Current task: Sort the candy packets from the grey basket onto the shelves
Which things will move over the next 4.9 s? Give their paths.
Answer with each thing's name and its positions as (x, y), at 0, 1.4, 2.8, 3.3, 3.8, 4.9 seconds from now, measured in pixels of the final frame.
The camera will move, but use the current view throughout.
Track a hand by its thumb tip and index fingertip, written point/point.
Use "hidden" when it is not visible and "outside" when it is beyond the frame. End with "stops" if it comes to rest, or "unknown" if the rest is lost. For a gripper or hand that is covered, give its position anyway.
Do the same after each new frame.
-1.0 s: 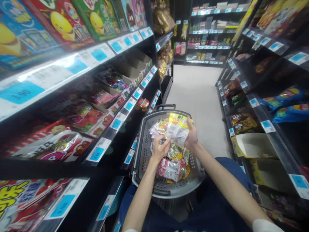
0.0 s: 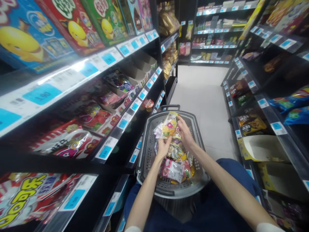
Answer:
yellow candy packet: (170, 126) (181, 130) hidden hidden hidden hidden
left hand: (171, 137)/(170, 130) (171, 144)/(179, 134) (159, 138)/(160, 131) unknown
right hand: (177, 122)/(176, 117) (177, 136)/(179, 130) (133, 69)/(134, 61) unknown

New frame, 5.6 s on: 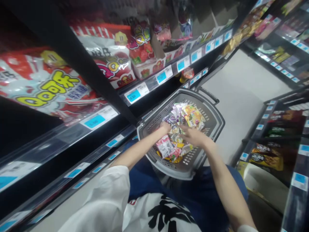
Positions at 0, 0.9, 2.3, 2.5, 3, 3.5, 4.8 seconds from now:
red strawberry candy packet: hidden hidden (176, 110) (165, 111) (168, 111) (192, 101) (194, 101)
left hand: (168, 132)/(168, 131) (168, 128)/(171, 129) (168, 99)/(165, 99) (163, 97)/(161, 101) (164, 98)/(171, 98) (185, 117)/(184, 110) (185, 112)/(184, 117)
right hand: (181, 135)/(179, 127) (177, 127)/(177, 124) (183, 116)/(184, 121) (179, 120)/(176, 122) (174, 107)/(173, 106) (199, 96)/(196, 99) (205, 94)/(202, 97)

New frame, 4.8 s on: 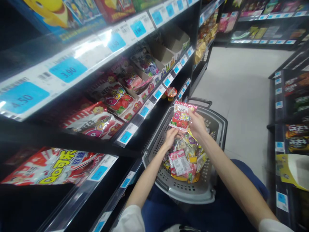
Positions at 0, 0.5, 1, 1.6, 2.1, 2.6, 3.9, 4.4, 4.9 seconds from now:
left hand: (179, 129)/(181, 132) (180, 130)/(182, 137) (179, 129)/(178, 132) (180, 129)/(174, 138) (179, 130)/(175, 138) (180, 130)/(177, 139) (178, 132)/(178, 131) (178, 135)/(180, 133) (178, 135)/(179, 135)

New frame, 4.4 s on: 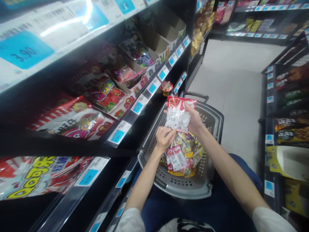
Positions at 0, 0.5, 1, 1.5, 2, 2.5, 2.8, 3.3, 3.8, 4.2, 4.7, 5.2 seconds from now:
red strawberry candy packet: (179, 114) (178, 115) (177, 116) (177, 115) (176, 116) (174, 114) (174, 111) (175, 112) (173, 117) (174, 122) (167, 130) (110, 87)
left hand: (175, 132)/(176, 130) (175, 132)/(176, 132) (174, 131)/(175, 129) (175, 132)/(176, 131) (175, 132)/(176, 131) (172, 128)/(173, 129) (172, 126)/(171, 126) (174, 127)/(177, 131) (177, 133)/(175, 132) (177, 137)/(175, 136) (173, 157)/(175, 155) (174, 158)/(176, 157)
right hand: (183, 102)/(175, 103) (182, 101)/(174, 103) (178, 104)/(169, 107) (178, 105)/(170, 107) (177, 104)/(170, 108) (179, 107)/(183, 102) (180, 106)/(182, 101) (182, 105)/(186, 101) (171, 118)/(175, 109) (174, 128)/(175, 112) (170, 128)/(164, 117) (97, 94)/(110, 50)

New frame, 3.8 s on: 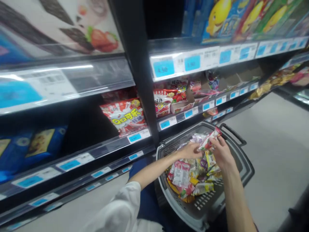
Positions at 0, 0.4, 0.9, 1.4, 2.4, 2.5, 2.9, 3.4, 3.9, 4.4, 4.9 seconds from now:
red strawberry candy packet: (209, 140) (206, 144) (206, 147) (201, 99) (187, 96) (187, 96) (185, 98) (184, 100) (184, 102) (183, 100) (183, 93)
left hand: (201, 155)/(199, 153) (198, 158)/(197, 156) (185, 171)/(186, 172) (184, 174)/(185, 175) stops
right hand: (209, 140)/(214, 136) (204, 149)/(210, 137) (211, 149)/(205, 136) (195, 100)/(217, 80) unknown

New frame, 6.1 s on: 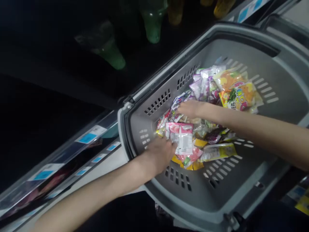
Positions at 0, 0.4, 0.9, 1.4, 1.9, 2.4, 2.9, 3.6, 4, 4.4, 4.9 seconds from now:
purple blueberry candy packet: (181, 101) (182, 98) (189, 88) (181, 87) (177, 84) (174, 84) (173, 85) (174, 84) (175, 81) (177, 79) (184, 74)
left hand: (171, 154)/(173, 148) (176, 133)/(182, 121) (167, 97)/(179, 92) (160, 77)/(159, 75) (150, 64)/(150, 65) (149, 67)/(150, 64) (148, 67)/(151, 64) (149, 66)/(147, 60) (140, 60)/(142, 48) (149, 66)/(144, 49) (175, 100)/(172, 58)
right hand: (184, 111)/(179, 111) (182, 102)/(176, 104) (190, 75)/(195, 79) (161, 82)/(158, 91) (161, 65)/(154, 71) (159, 76)/(160, 78) (159, 71)/(159, 77) (159, 71)/(160, 76) (164, 60)/(163, 69) (173, 55)/(167, 67) (181, 56)/(168, 50)

